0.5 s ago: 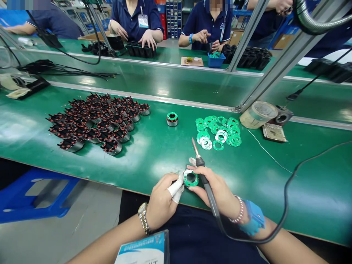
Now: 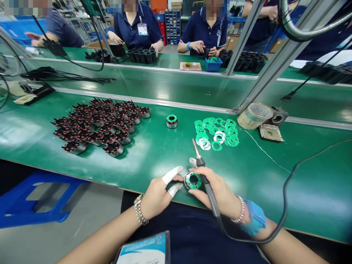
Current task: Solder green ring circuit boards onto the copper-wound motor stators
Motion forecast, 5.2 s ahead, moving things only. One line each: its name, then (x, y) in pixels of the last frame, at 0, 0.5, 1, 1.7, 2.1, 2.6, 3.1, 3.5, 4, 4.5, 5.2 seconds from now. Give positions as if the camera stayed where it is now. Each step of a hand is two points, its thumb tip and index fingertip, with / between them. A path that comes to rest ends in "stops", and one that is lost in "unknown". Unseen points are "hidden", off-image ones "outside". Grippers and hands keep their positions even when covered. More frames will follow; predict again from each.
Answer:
soldering iron: (208, 188) (210, 186) (206, 187) (264, 141) (261, 137) (227, 153) (226, 166) (211, 187) (210, 186) (210, 191) (236, 191)
stator with green ring board: (193, 181) (193, 183) (189, 183) (171, 125) (175, 91) (167, 95) stops
stator with green ring board: (172, 121) (172, 121) (172, 121) (175, 112) (181, 79) (149, 88) stops
copper-wound motor stator: (114, 149) (114, 149) (114, 149) hidden hidden hidden (119, 151) (170, 170) (171, 170) (179, 186) (180, 167)
green ring circuit board: hidden hidden hidden hidden hidden (215, 145) (214, 153) (197, 175) (194, 175) (193, 174) (196, 170)
left hand: (178, 184)/(183, 169) (183, 177)/(188, 179) (185, 194)/(187, 177) (174, 127)/(180, 108) (181, 95)/(178, 79) (148, 104)/(143, 88) (131, 161)/(126, 150) (174, 183)/(175, 167) (173, 182)/(175, 161) (181, 197)/(182, 174) (178, 178)/(182, 162)
right hand: (194, 192)/(194, 173) (197, 194)/(194, 173) (189, 195)/(189, 173) (246, 137)/(254, 129) (250, 128)/(249, 128) (221, 150)/(215, 148) (223, 161)/(215, 161) (206, 183)/(198, 180) (200, 181)/(195, 176) (197, 184)/(194, 182) (217, 184)/(211, 180)

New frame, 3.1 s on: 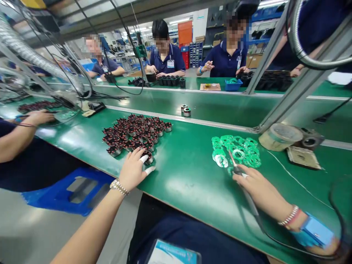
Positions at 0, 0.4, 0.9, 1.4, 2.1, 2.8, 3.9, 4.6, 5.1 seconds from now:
soldering iron: (244, 188) (226, 207) (226, 205) (225, 210) (254, 216) (254, 217) (253, 223) (252, 221) (251, 225)
copper-wound motor stator: (146, 158) (187, 181) (188, 181) (194, 197) (196, 179) stops
green ring circuit board: (231, 172) (212, 191) (209, 191) (208, 188) (211, 185) stops
left hand: (153, 168)/(150, 158) (189, 195)/(191, 179) (188, 194)/(191, 173) (195, 210)/(198, 187) (193, 191)/(198, 176) stops
right hand: (241, 182)/(233, 180) (222, 201)/(213, 197) (215, 198)/(210, 192) (212, 200)/(209, 197) (233, 205)/(227, 198) (232, 206)/(224, 199) (231, 209)/(223, 201) (231, 207)/(222, 200) (229, 210)/(220, 201)

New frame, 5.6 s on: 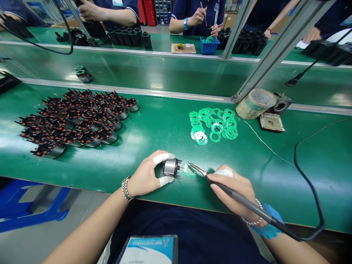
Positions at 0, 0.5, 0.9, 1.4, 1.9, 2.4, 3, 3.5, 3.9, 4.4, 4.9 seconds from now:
soldering iron: (234, 195) (224, 189) (223, 182) (217, 172) (193, 175) (190, 179) (191, 177) (207, 195) (199, 185) (187, 176) (189, 183)
copper-wound motor stator: (172, 168) (172, 167) (177, 175) (175, 171) (174, 172) (173, 175) (173, 174) (176, 175) (173, 176) (177, 174) (175, 177)
green ring circuit board: (190, 170) (190, 170) (200, 176) (190, 164) (176, 172) (175, 174) (174, 171) (176, 171) (173, 172) (176, 171) (176, 174)
left hand: (172, 176)/(175, 159) (171, 177)/(175, 160) (178, 188)/(180, 163) (181, 183)/(177, 161) (180, 182)/(177, 161) (177, 183)/(177, 163) (179, 191)/(175, 155) (180, 182)/(176, 164) (172, 177)/(170, 158) unknown
right hand: (215, 185)/(208, 179) (210, 182)/(204, 177) (206, 172)/(208, 163) (192, 167)/(195, 150) (173, 184)/(176, 161) (175, 187)/(171, 170) (175, 183)/(175, 163) (194, 187)/(191, 182) (182, 186)/(185, 168) (176, 178)/(173, 161) (177, 177)/(173, 170)

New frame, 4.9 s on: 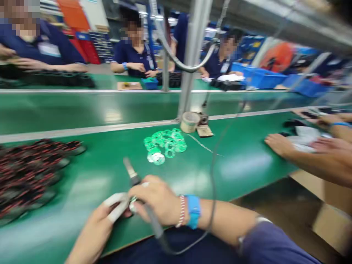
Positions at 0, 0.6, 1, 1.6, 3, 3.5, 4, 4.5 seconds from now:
soldering iron: (146, 206) (177, 198) (177, 199) (177, 200) (179, 202) (175, 202) (155, 205) (157, 212)
copper-wound motor stator: (131, 207) (135, 207) (136, 206) (136, 207) (137, 211) (138, 212) (136, 212) (140, 208)
green ring circuit board: (134, 203) (136, 204) (136, 203) (137, 203) (138, 208) (138, 209) (137, 209) (140, 205)
right hand: (133, 205)/(129, 200) (160, 202)/(150, 203) (157, 204)/(148, 205) (159, 204)/(148, 203) (160, 205)/(149, 201) (158, 210)/(149, 213) (146, 214)/(134, 209) (145, 214)/(139, 201)

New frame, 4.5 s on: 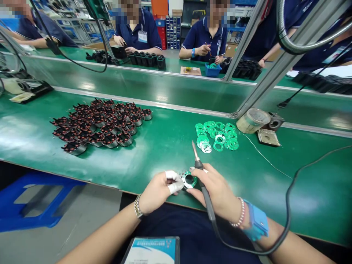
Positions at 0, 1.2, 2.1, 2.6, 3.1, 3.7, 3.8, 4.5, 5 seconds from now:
soldering iron: (205, 192) (238, 203) (235, 202) (203, 191) (203, 191) (203, 191) (203, 190) (210, 189) (209, 191)
left hand: (185, 186)/(184, 188) (184, 181)/(182, 184) (184, 181)/(182, 184) (182, 182)/(184, 176) (172, 185)/(180, 182) (178, 193)/(184, 181) (180, 193)/(184, 181) (177, 185)/(186, 180) (181, 192)/(188, 185)
right hand: (192, 188)/(191, 175) (214, 195)/(203, 191) (211, 192)/(204, 185) (190, 192)/(188, 177) (190, 191)/(188, 178) (189, 190)/(189, 176) (190, 190)/(189, 176) (196, 194)/(193, 176) (194, 192)/(193, 176)

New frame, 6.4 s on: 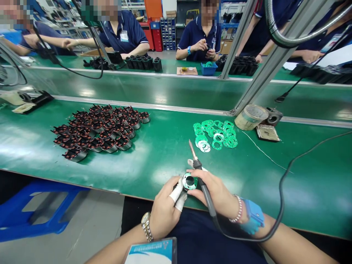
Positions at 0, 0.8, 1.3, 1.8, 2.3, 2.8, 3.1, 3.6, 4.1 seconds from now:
soldering iron: (205, 189) (208, 156) (210, 160) (197, 180) (204, 189) (232, 196) (232, 192) (229, 191) (229, 192)
copper-wound motor stator: (190, 182) (174, 126) stops
green ring circuit board: (190, 180) (174, 123) stops
copper-wound motor stator: (145, 117) (143, 114) (164, 160) (163, 174) (169, 191) (172, 182) (172, 179) stops
green ring circuit board: hidden hidden (202, 155) (191, 173) (190, 176) stops
left hand: (182, 194)/(185, 179) (153, 118)/(149, 114) (169, 165)/(166, 161) (170, 185)/(167, 162) (179, 200)/(175, 175) (172, 191)/(173, 173) (175, 189)/(173, 172) stops
right hand: (190, 192)/(188, 176) (203, 153)/(198, 146) (201, 159)/(200, 149) (187, 183)/(186, 171) (189, 184)/(188, 176) (209, 187)/(205, 182) (210, 186)/(205, 184) (208, 187)/(202, 185) (207, 188)/(202, 186)

